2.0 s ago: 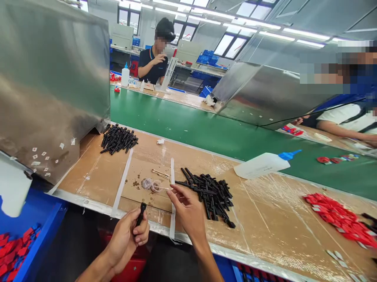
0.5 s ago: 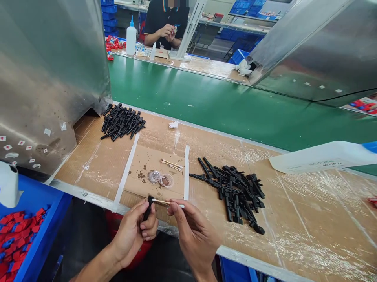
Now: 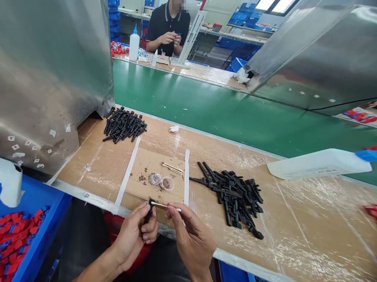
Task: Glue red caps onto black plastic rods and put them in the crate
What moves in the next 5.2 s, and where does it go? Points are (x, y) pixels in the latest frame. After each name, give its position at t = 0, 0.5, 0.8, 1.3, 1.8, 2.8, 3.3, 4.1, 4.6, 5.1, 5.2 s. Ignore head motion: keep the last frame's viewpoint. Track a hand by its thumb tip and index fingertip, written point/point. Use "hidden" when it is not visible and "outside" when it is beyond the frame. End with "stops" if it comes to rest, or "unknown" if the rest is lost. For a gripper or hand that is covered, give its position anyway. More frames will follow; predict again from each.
cotton swab: (166, 206) (165, 208) (164, 208) (165, 213) (169, 210) (173, 186) stops
black plastic rod: (148, 214) (147, 214) (147, 215) (147, 216) (146, 215) hidden hidden (143, 261) (161, 263) (151, 269) (154, 275)
red cap with blue tip: hidden hidden hidden hidden hidden hidden hidden (76, 248) (138, 239) (147, 239) (150, 244)
left hand: (149, 204)/(155, 216) (148, 204)/(155, 216) (150, 204)/(155, 215) (151, 205)/(154, 217) (150, 205)/(154, 216) (108, 251)/(115, 262) (39, 220)/(35, 221) (65, 242)/(64, 239) (137, 239)/(143, 236) (146, 238)/(147, 242) (148, 241)/(147, 247)
right hand: (172, 212)/(168, 206) (170, 213)/(167, 208) (169, 213)/(165, 207) (170, 219)/(164, 215) (176, 214)/(172, 209) unknown

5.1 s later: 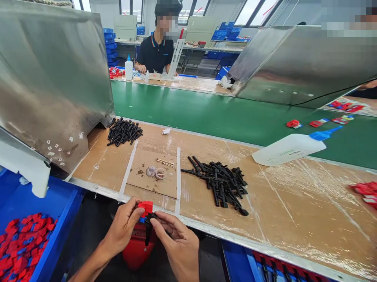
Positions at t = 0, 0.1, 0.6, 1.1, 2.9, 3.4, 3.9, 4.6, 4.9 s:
black plastic rod: (148, 229) (151, 232) (157, 234) (160, 237) hidden hidden hidden hidden hidden
red cap with blue tip: (145, 210) (148, 213) (160, 225) (169, 233) hidden hidden hidden hidden hidden
black plastic rod: (239, 208) (239, 208) (239, 208) (239, 208) (239, 208) (256, 206) (208, 204) (146, 202) (146, 201)
left hand: (144, 207)/(146, 214) (146, 209)/(146, 217) (156, 232)/(162, 222) (160, 241)/(165, 226) unknown
right hand: (152, 221)/(155, 214) (151, 223)/(156, 215) (155, 244)/(156, 213) (161, 243)/(166, 220) outside/(338, 274) (265, 221)/(260, 210) unknown

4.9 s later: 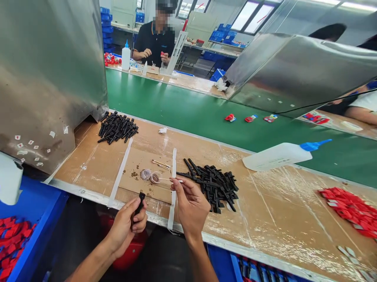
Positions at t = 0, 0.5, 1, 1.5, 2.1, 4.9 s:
cotton swab: (169, 180) (159, 198) (156, 199) (156, 200) (155, 203) (161, 181)
black plastic rod: (138, 207) (139, 207) (139, 208) (138, 207) (139, 208) (122, 242)
left hand: (140, 199)/(146, 207) (141, 199)/(148, 207) (141, 198)/(147, 207) (141, 198)/(146, 207) (141, 198)/(146, 207) (17, 235)/(31, 227)
right hand: (175, 182)/(175, 180) (165, 201)/(165, 197) (160, 204)/(161, 198) (159, 206)/(159, 200) (159, 208)/(158, 203) (123, 240)/(126, 228)

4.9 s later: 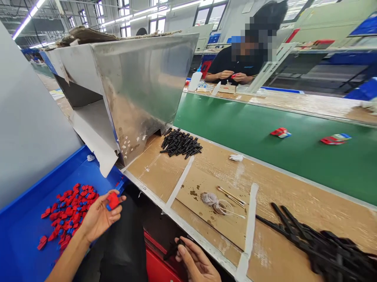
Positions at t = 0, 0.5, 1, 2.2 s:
black plastic rod: (173, 249) (184, 251) (188, 256) outside
red cap with blue tip: (112, 201) (181, 226) (196, 238) outside
left hand: (111, 194)/(118, 192) (180, 219)/(186, 217) (198, 235)/(207, 231) outside/(226, 274)
right hand: (180, 245)/(182, 238) (192, 256)/(193, 246) (194, 250)/(198, 248) outside/(231, 272)

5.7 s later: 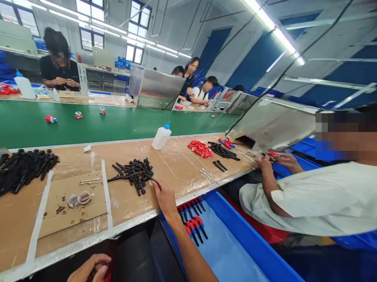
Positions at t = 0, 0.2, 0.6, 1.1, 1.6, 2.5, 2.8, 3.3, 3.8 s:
cotton swab: (88, 197) (88, 197) (88, 197) (86, 202) (93, 197) (87, 225) (87, 226) (83, 228) (83, 230)
black plastic rod: (151, 179) (143, 194) (64, 248) (54, 247) (52, 251) (54, 245) (53, 246) (52, 248) (52, 249)
right hand: (152, 182)/(151, 180) (149, 197)/(144, 203) (96, 236)/(95, 245) (81, 203)/(80, 202) (94, 198)/(95, 195) (90, 227)/(86, 222) (90, 228)/(85, 222) (86, 229)/(77, 227) (86, 234)/(74, 230)

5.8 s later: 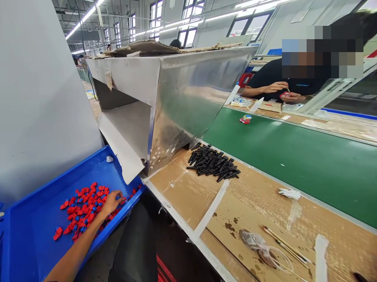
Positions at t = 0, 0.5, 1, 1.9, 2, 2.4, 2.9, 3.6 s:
red cap with blue tip: (120, 198) (120, 196) (159, 218) outside outside outside outside outside
left hand: (125, 196)/(125, 195) (121, 195)/(121, 193) (156, 213)/(165, 218) outside outside outside outside outside

